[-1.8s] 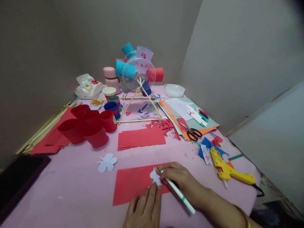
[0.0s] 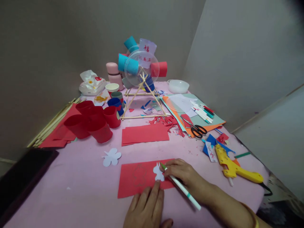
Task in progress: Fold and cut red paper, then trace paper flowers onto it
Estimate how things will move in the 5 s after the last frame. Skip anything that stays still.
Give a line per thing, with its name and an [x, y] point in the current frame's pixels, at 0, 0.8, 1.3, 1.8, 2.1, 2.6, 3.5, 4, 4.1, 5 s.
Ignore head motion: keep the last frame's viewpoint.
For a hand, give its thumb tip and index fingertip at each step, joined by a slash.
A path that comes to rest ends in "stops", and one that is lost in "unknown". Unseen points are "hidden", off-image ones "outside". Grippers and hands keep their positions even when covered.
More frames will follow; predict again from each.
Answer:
white marker with green tip: [181, 186] [181, 186] [181, 185] [184, 205] [182, 204] [182, 204] [188, 187] [186, 189] stops
left hand: [167, 215]/[161, 191] [140, 164]/[145, 164] [159, 174]/[162, 174] [158, 172]/[162, 175] [147, 157]/[152, 155] [154, 177]/[161, 177] [159, 173]/[161, 178] [160, 173]/[163, 177] stops
right hand: [169, 179]/[163, 181] [168, 177]/[163, 182] [168, 177]/[164, 180] [172, 193]/[165, 196] [171, 194]/[165, 197] [171, 192]/[165, 199] [169, 179]/[172, 183] [170, 183]/[169, 187] stops

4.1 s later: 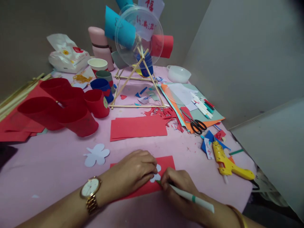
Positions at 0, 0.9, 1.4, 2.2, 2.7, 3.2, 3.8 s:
white marker with green tip: [185, 195] [185, 195] [188, 194] [188, 190] [186, 190] [185, 187] [185, 186]
right hand: [167, 186]/[166, 192] [168, 188]/[167, 193] [170, 186]/[169, 191] [170, 179]/[169, 185] [168, 177]/[166, 183] stops

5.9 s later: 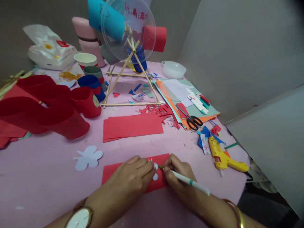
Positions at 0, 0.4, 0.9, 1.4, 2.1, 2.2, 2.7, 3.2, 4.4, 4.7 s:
white marker with green tip: [184, 179] [183, 178] [176, 176] [175, 174] stops
left hand: [147, 177]/[156, 177] [146, 178]/[155, 178] [140, 179]/[152, 176] [139, 180]/[153, 174] [140, 179]/[154, 174] [140, 179]/[154, 173] [140, 180]/[153, 173] [140, 178]/[154, 173] [159, 189]/[155, 175] [159, 190]/[156, 175]
right hand: [167, 168]/[166, 173] [165, 167]/[165, 172] [160, 167]/[159, 170] [159, 166]/[159, 168] [158, 164]/[157, 166] [157, 164]/[156, 166] [158, 163]/[156, 166] [157, 163]/[155, 165] [156, 165]/[156, 168] [156, 165]/[156, 168]

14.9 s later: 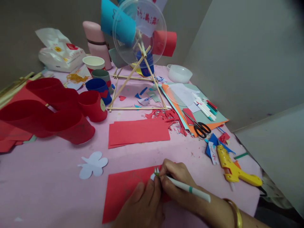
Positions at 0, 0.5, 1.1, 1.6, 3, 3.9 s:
white marker with green tip: [183, 186] [186, 180] [207, 216] [181, 206] [182, 221] [182, 208]
left hand: [165, 208]/[164, 190] [166, 206]/[162, 190] [153, 175]/[164, 178] [157, 171]/[161, 182] [162, 163]/[165, 163] [160, 173]/[161, 167]
right hand: [165, 179]/[165, 183] [166, 176]/[168, 179] [178, 191]/[180, 198] [162, 190]/[162, 194] [166, 195]/[159, 201] [163, 188]/[160, 195]

